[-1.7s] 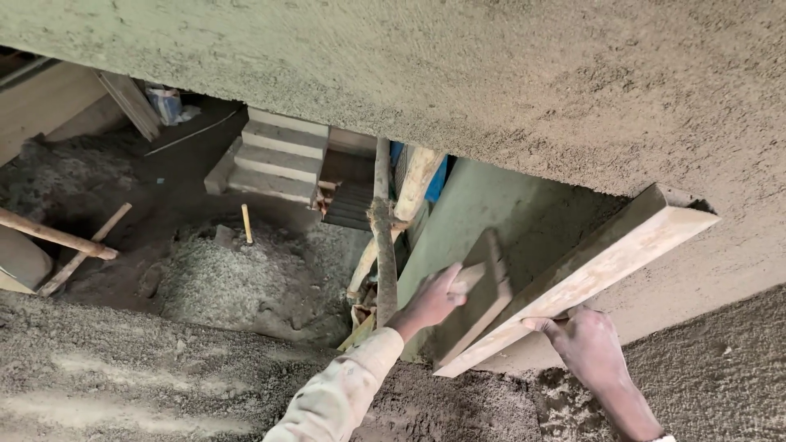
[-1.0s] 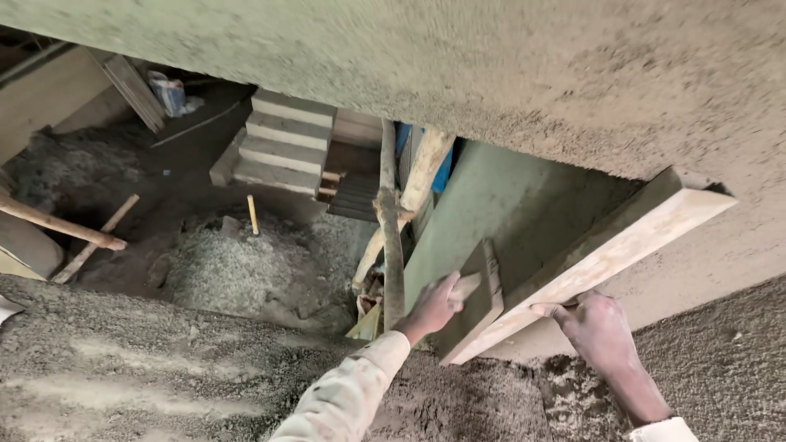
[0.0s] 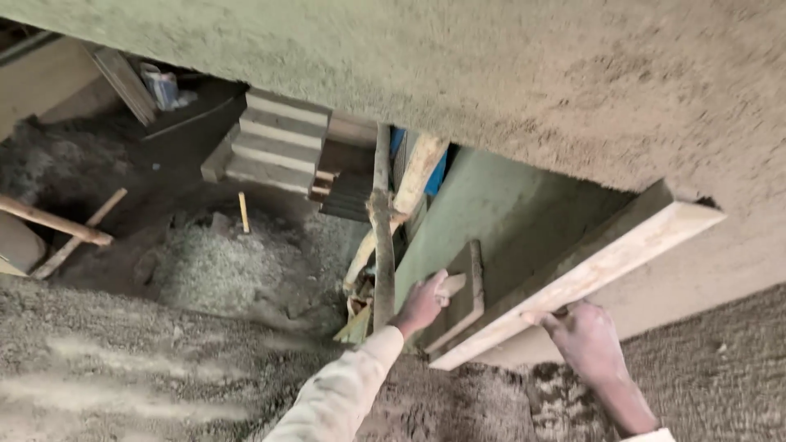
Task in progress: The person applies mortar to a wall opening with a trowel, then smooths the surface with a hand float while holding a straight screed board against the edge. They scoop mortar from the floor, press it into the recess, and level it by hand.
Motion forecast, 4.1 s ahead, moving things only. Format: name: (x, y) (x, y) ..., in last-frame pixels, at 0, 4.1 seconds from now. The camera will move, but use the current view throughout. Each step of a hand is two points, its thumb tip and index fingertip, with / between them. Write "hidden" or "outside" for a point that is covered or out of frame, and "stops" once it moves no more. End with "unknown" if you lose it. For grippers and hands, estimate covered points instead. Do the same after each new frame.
long aluminium screed board: (577, 276) (472, 356)
right hand: (542, 326)/(570, 352) (466, 405)/(487, 396)

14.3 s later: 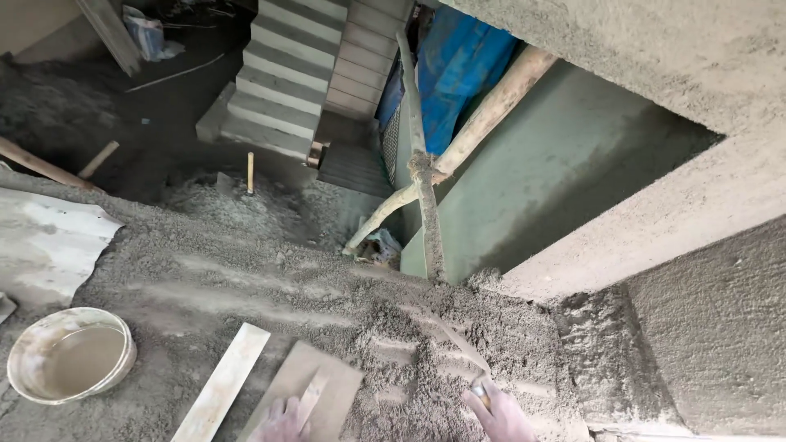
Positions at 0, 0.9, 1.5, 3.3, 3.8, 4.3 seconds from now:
pointed steel trowel: (464, 354) (576, 200) (655, 118) (530, 214) (557, 218) (482, 325)
left hand: (306, 418)/(295, 399) (313, 437)/(301, 408) (310, 422)/(303, 401) unknown
right hand: (467, 395)/(475, 398) (580, 254)/(573, 253) (644, 164)/(643, 170) (530, 256)/(529, 263) (546, 249)/(538, 263) (507, 354)/(514, 356)

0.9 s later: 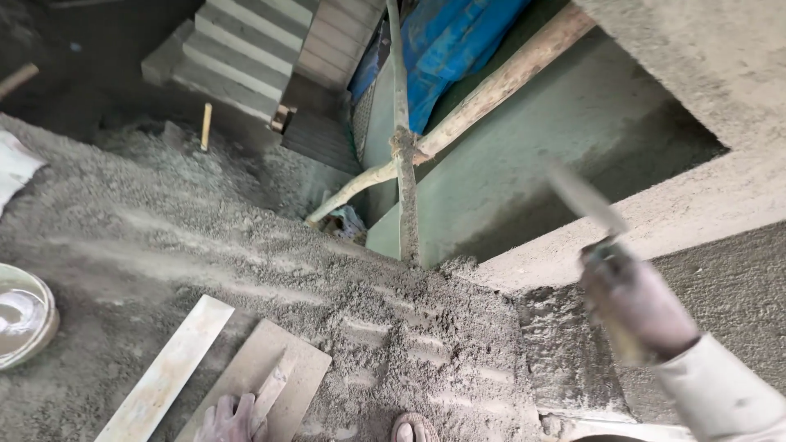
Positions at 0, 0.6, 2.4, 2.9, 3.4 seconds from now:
pointed steel trowel: (592, 215) (686, 146) (533, 221) (565, 230) (457, 325)
left hand: (262, 425)/(252, 393) (259, 408)/(255, 385) unknown
right hand: (587, 271)/(577, 268) (664, 190)/(658, 196) (525, 264)/(523, 270) (548, 260)/(538, 273) (480, 357)/(485, 359)

